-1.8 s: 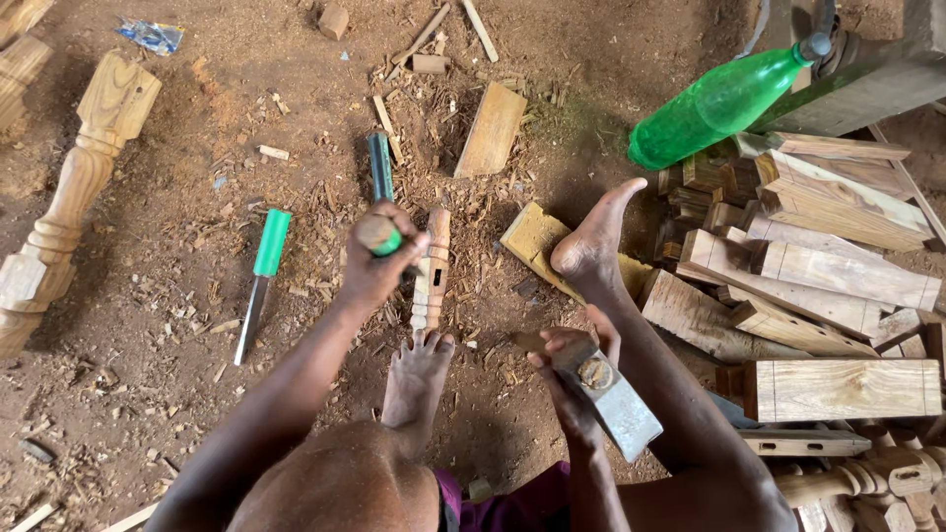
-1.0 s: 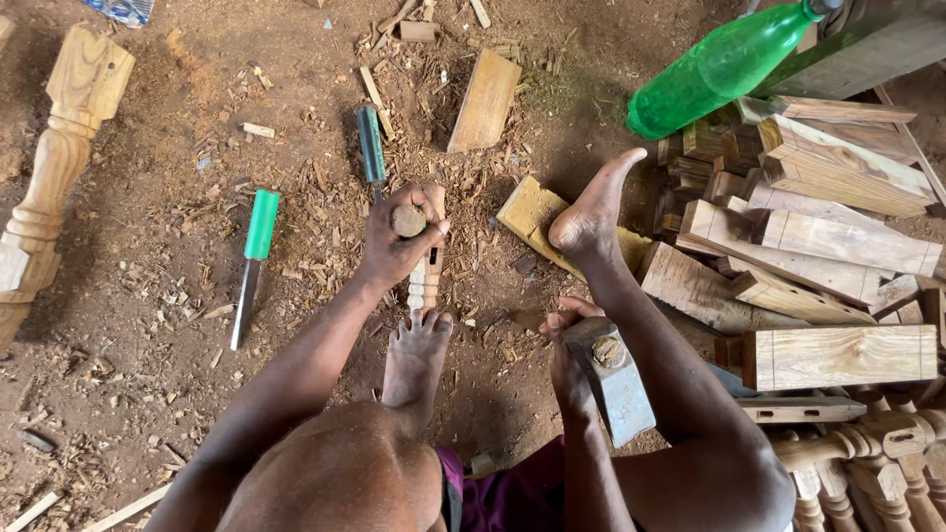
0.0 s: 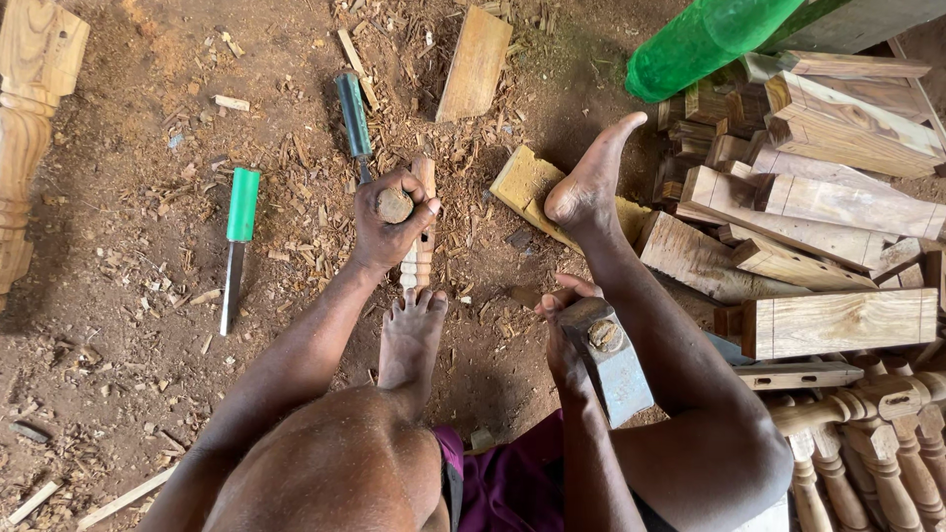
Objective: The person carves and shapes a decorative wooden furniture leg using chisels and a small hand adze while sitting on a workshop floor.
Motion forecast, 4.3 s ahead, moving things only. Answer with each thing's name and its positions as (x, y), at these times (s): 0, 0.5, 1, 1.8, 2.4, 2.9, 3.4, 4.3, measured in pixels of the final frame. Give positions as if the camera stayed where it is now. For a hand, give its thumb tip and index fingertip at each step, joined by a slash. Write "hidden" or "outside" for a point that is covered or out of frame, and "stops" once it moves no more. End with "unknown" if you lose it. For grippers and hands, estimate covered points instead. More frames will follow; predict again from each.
hand adze with wooden handle: (606, 352) (607, 350) (606, 351) (598, 345) (571, 318) (455, 214) (483, 223) (476, 195)
left hand: (433, 202)/(421, 206) (436, 209)/(421, 213) (433, 210)/(421, 214) (442, 205)/(428, 211) (447, 207)/(438, 208) (464, 221)/(446, 195) (454, 210)/(444, 187) (456, 198)/(457, 181)
right hand: (548, 297)/(563, 279) (547, 296)/(563, 277) (546, 295)/(561, 278) (538, 292)/(555, 274) (527, 295)/(524, 267) (481, 254)/(480, 231) (504, 225)/(488, 196) (485, 232)/(486, 218)

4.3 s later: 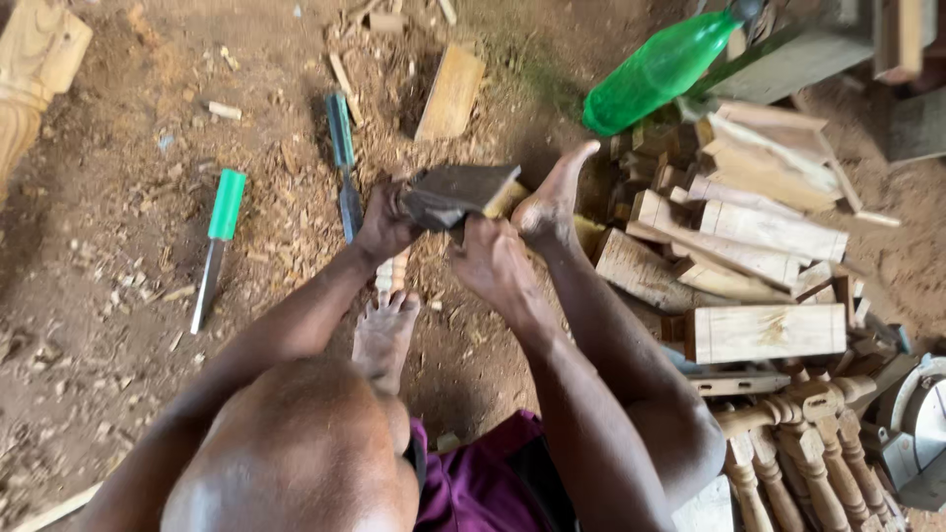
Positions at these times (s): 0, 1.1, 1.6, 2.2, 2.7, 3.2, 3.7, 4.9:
green-handled chisel with worn wooden butt: hidden (387, 202) (402, 213) hidden hidden hidden (409, 207) (366, 191)
hand adze with wooden handle: (461, 202) (551, 341) (551, 334) (474, 205) (459, 202) (452, 214) (606, 175) (572, 354)
left hand: (442, 206)/(444, 191) (419, 199)/(410, 203) (435, 212)/(424, 215) (443, 210)/(435, 199) (441, 212)/(437, 205) (441, 212)/(438, 203) (437, 209)/(429, 213) (394, 181)/(384, 190)
right hand: (469, 236)/(469, 224) (486, 305)/(489, 301) (483, 295)/(488, 295) (475, 244)/(473, 232) (466, 231)/(470, 226) (473, 219)/(483, 206) (485, 184)/(495, 163) (518, 316)/(514, 318)

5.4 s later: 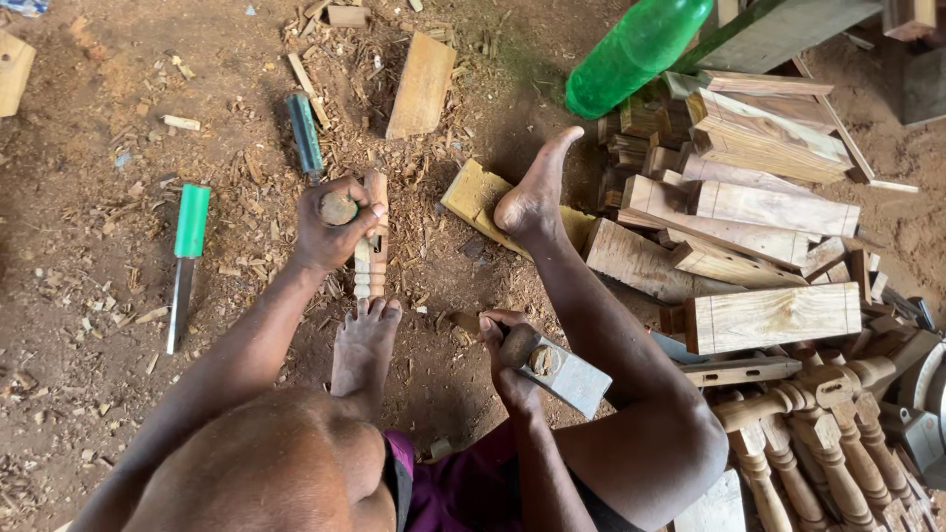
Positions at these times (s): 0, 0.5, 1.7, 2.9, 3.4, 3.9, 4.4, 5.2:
green-handled chisel with worn wooden butt: (341, 211) (378, 223) (370, 236) (409, 202) stops
hand adze with wooden handle: (551, 366) (531, 351) (551, 270) (544, 332) (541, 334) (542, 333) (538, 333) (534, 331)
left hand: (381, 207)/(369, 215) (411, 217)/(396, 225) (405, 224)/(390, 232) (442, 212)/(429, 207) stops
right hand: (482, 324)/(483, 320) (518, 302)/(494, 289) (471, 318)/(491, 260) (500, 336)/(508, 301) (500, 336)/(509, 299) (499, 335)/(510, 295) (496, 335)/(503, 301) (493, 336)/(498, 303)

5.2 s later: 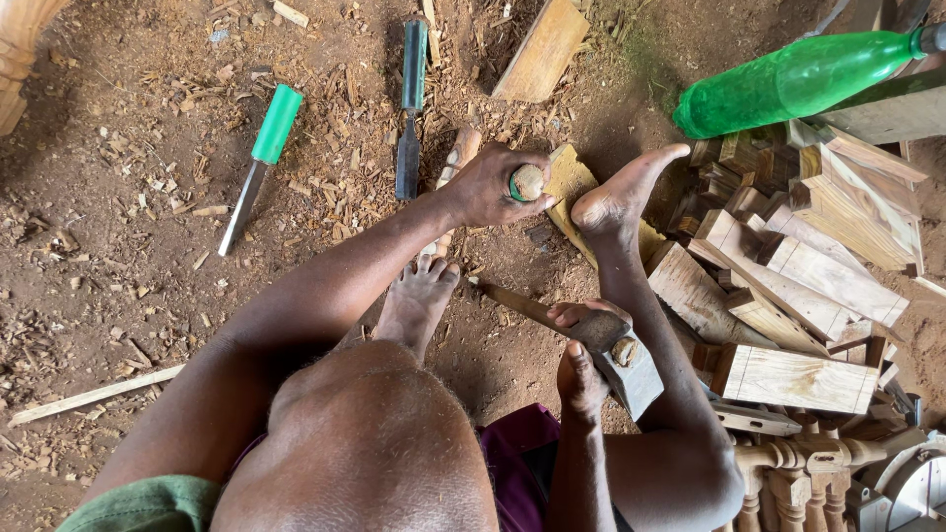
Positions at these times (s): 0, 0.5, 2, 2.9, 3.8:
green-handled chisel with worn wooden butt: (522, 185) (526, 184) (493, 186) (518, 174) (488, 184)
hand adze with wooden handle: (616, 356) (616, 354) (569, 237) (599, 335) (563, 192)
left hand: (553, 205)/(540, 190) (550, 204)/(545, 186) (515, 206)/(516, 187) (540, 195)/(530, 183) (517, 206)/(515, 176)
right hand: (574, 348)/(581, 313) (571, 342)/(586, 303) (520, 252)/(528, 226) (546, 309)/(569, 278) (506, 198)/(540, 189)

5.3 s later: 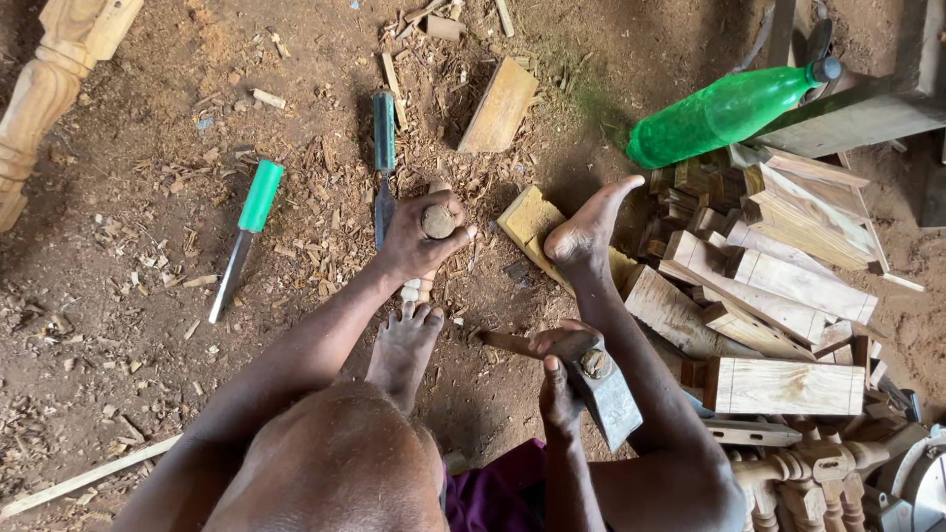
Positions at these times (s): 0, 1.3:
green-handled chisel with worn wooden butt: (438, 223) (461, 220)
hand adze with wooden handle: (596, 378) (639, 244)
left hand: (471, 231)/(456, 229) (485, 231)/(481, 227)
right hand: (550, 359)/(557, 328) (518, 227)/(540, 201)

